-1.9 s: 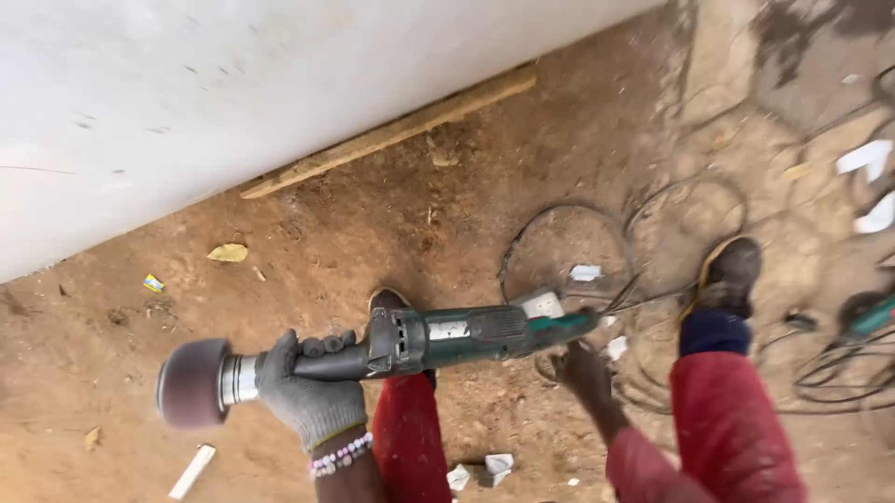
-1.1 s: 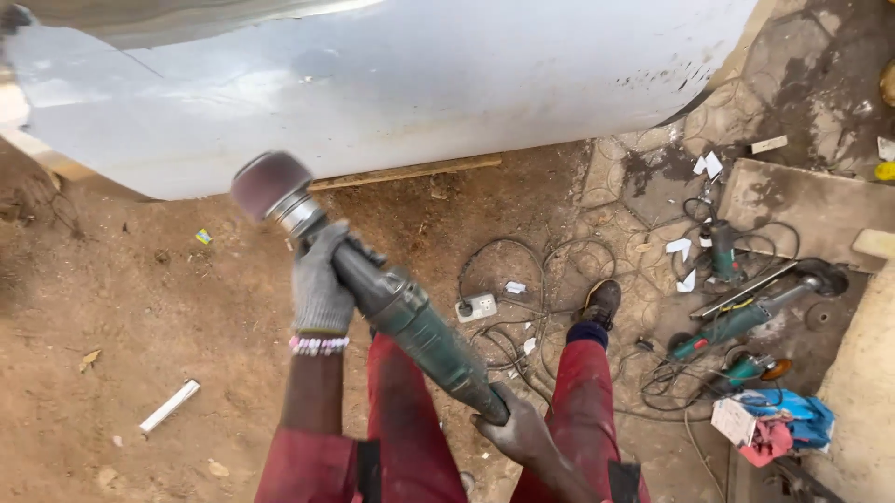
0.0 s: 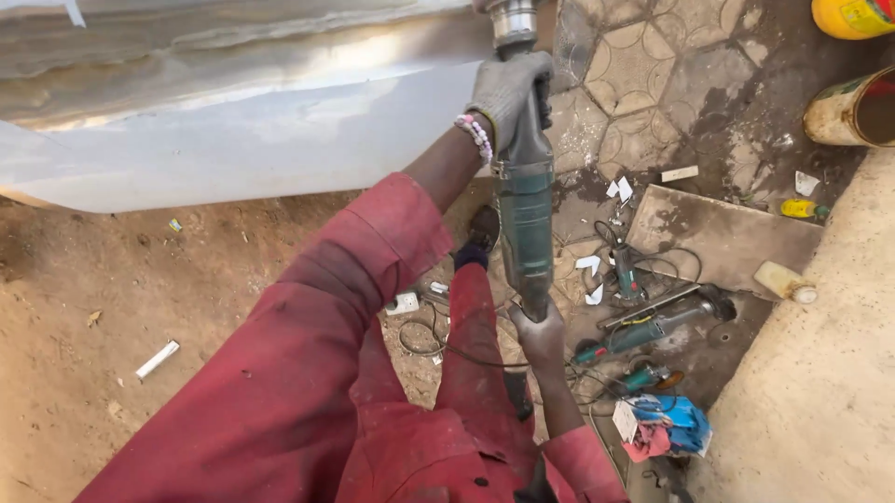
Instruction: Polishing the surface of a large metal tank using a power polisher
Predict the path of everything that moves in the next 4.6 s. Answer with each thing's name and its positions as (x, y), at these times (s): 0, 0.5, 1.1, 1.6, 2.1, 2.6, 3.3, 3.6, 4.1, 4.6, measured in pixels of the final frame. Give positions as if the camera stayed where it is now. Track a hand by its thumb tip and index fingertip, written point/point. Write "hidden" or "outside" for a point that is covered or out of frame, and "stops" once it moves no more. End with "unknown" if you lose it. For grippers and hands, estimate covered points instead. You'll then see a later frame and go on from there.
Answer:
green power polisher with abrasive drum: (524, 161) (537, 156) (515, 150) (542, 147) (532, 151) (537, 155) (541, 170) (534, 171) (531, 163) (505, 159)
left hand: (547, 69)/(541, 70) (570, 57)/(563, 67) (547, 47)/(534, 52) (570, 54)/(561, 60) (564, 45)/(551, 53) (575, 59)/(563, 74) (585, 75)/(571, 88) (578, 71)/(560, 77) (571, 61)/(561, 75) (539, 70)/(527, 80)
right hand: (508, 302)/(519, 297) (514, 296)/(526, 286) (504, 291)/(515, 287) (530, 296)/(541, 287) (522, 296)/(532, 290) (516, 298)/(534, 295) (511, 303)/(529, 307) (506, 305)/(521, 304) (510, 294)/(525, 294) (497, 293)/(509, 290)

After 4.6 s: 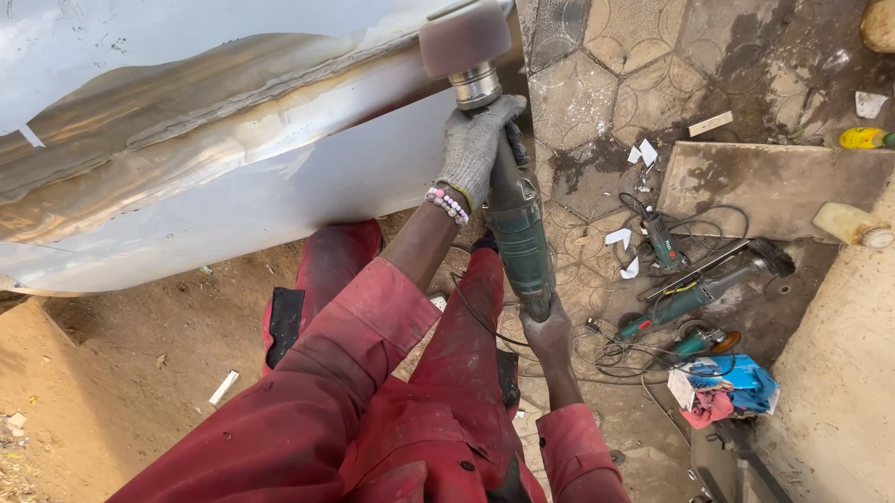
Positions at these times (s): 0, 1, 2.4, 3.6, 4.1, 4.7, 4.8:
green power polisher with abrasive drum: (506, 182) (522, 175) (532, 177) (448, 189) (486, 179) (521, 179) (510, 186)
left hand: (523, 98)/(512, 108) (555, 92)/(539, 94) (575, 82)/(563, 96) (444, 97)/(430, 116) (490, 91)/(482, 96) (540, 92)/(530, 102) (525, 102)/(510, 114)
right hand: (524, 309)/(536, 303) (518, 303)/(531, 294) (513, 315)/(526, 307) (498, 314)/(513, 303) (513, 322)/(527, 313) (527, 316)/(540, 309) (519, 316)/(536, 306)

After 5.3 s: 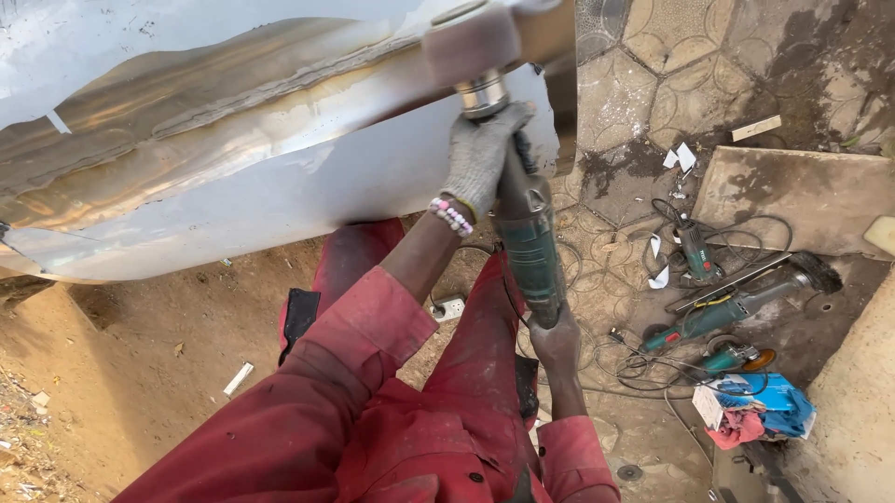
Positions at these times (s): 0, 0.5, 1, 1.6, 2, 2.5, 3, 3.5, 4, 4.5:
green power polisher with abrasive drum: (515, 189) (489, 191) (548, 181) (502, 191) (543, 183) (476, 192) (532, 187) (454, 210) (563, 190) (420, 221)
left hand: (538, 102)/(519, 119) (499, 111)/(482, 113) (581, 94)/(571, 100) (517, 106)/(507, 114) (573, 98)/(557, 99) (480, 108)/(468, 113) (560, 94)/(545, 106) (443, 117)/(436, 131) (581, 93)/(573, 104) (390, 134)/(386, 149)
right hand: (534, 315)/(549, 304) (515, 315)/(531, 301) (538, 309)/(551, 300) (516, 312)/(531, 306) (536, 313)/(545, 303) (507, 319)/(520, 303) (533, 325)/(549, 318) (498, 345)/(515, 328) (555, 341)/(572, 335) (482, 350)/(496, 331)

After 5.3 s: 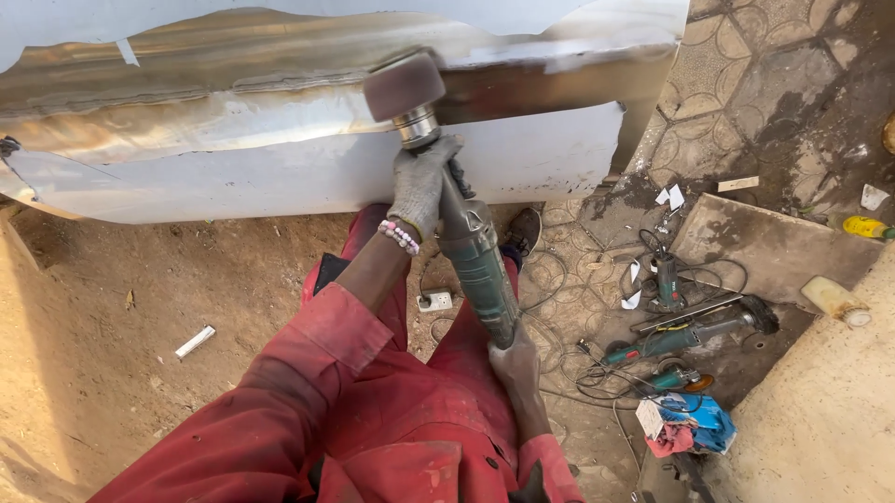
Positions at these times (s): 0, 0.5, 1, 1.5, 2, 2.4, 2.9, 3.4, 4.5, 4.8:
green power polisher with abrasive drum: (460, 217) (548, 214) (474, 209) (500, 207) (589, 207) (500, 205) (460, 209) (430, 212) (416, 206) (490, 207)
left hand: (463, 138)/(452, 150) (585, 141)/(571, 149) (482, 138)/(468, 146) (522, 133)/(510, 142) (645, 137)/(633, 139) (522, 130)/(509, 138) (463, 130)/(452, 140) (413, 129)/(402, 141) (383, 130)/(378, 144) (486, 134)/(476, 142)
right hand: (489, 338)/(502, 325) (531, 325)/(544, 315) (500, 320)/(513, 303) (504, 318)/(519, 303) (548, 323)/(559, 313) (504, 323)/(522, 307) (484, 331)/(498, 315) (468, 332)/(480, 312) (483, 314)/(495, 295) (514, 324)/(523, 310)

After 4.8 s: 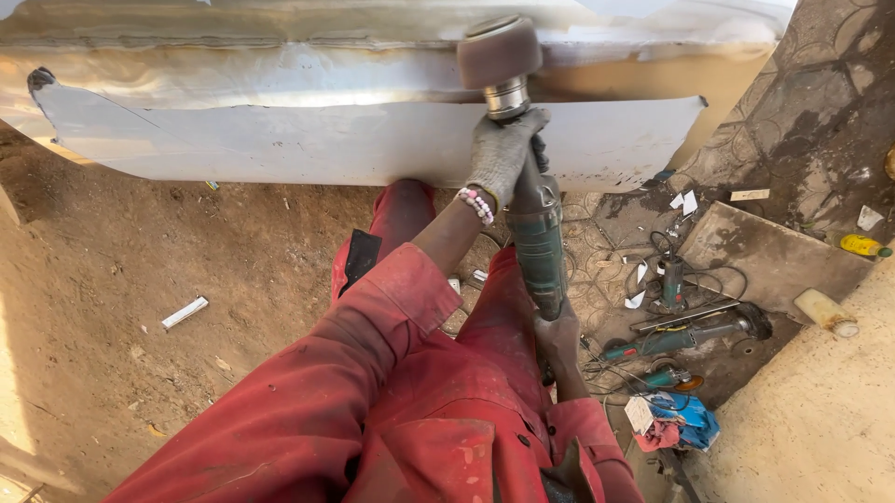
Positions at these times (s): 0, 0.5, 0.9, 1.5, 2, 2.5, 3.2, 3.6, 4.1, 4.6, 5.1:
green power polisher with abrasive drum: (531, 191) (455, 182) (503, 189) (498, 180) (537, 187) (570, 187) (557, 245) (459, 211) (410, 182) (428, 175) (465, 177)
left hand: (550, 113)/(535, 121) (446, 96)/(430, 110) (519, 112)/(504, 122) (510, 100)/(501, 109) (569, 108)/(558, 115) (618, 111)/(608, 118) (595, 173)/(582, 177) (448, 146)/(440, 153) (387, 106)/(382, 114) (431, 94)/(420, 99) (482, 99)/(472, 103)
right hand: (536, 312)/(545, 298) (499, 296)/(510, 278) (517, 312)/(531, 298) (510, 308)/(523, 289) (525, 311)/(534, 300) (538, 311)/(550, 301) (557, 342)/(570, 331) (503, 327)/(525, 310) (457, 304)/(479, 288) (448, 299)/(464, 289) (454, 296)/(470, 290)

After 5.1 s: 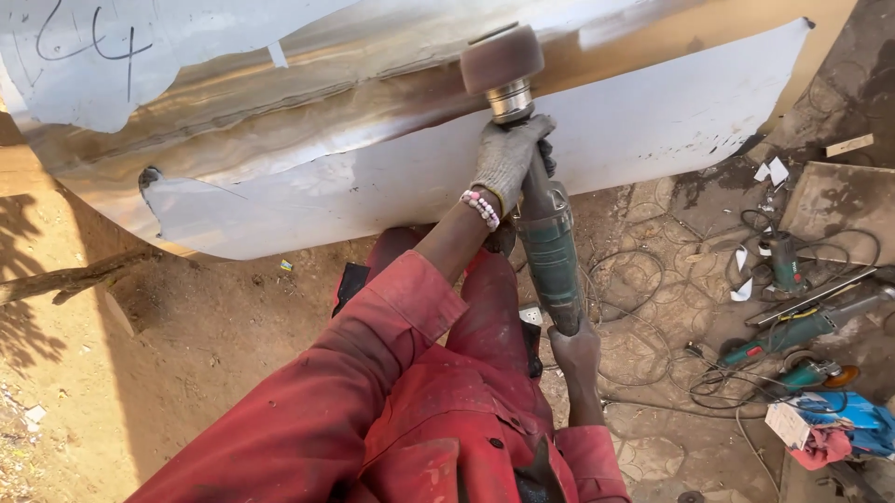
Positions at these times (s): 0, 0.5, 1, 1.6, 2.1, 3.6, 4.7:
green power polisher with abrasive drum: (541, 203) (460, 204) (523, 206) (558, 200) (598, 187) (449, 207) (548, 191)
left hand: (553, 121)/(542, 127) (446, 122)/(433, 133) (532, 124)/(520, 132) (573, 118)/(566, 121) (648, 105)/(632, 113) (439, 119)/(429, 131) (567, 99)/(557, 107)
right hand: (551, 326)/(565, 318) (508, 319)/(521, 304) (538, 333)/(551, 324) (555, 329)/(569, 325) (569, 318)/(577, 315) (495, 339)/(513, 314) (547, 349)/(559, 342)

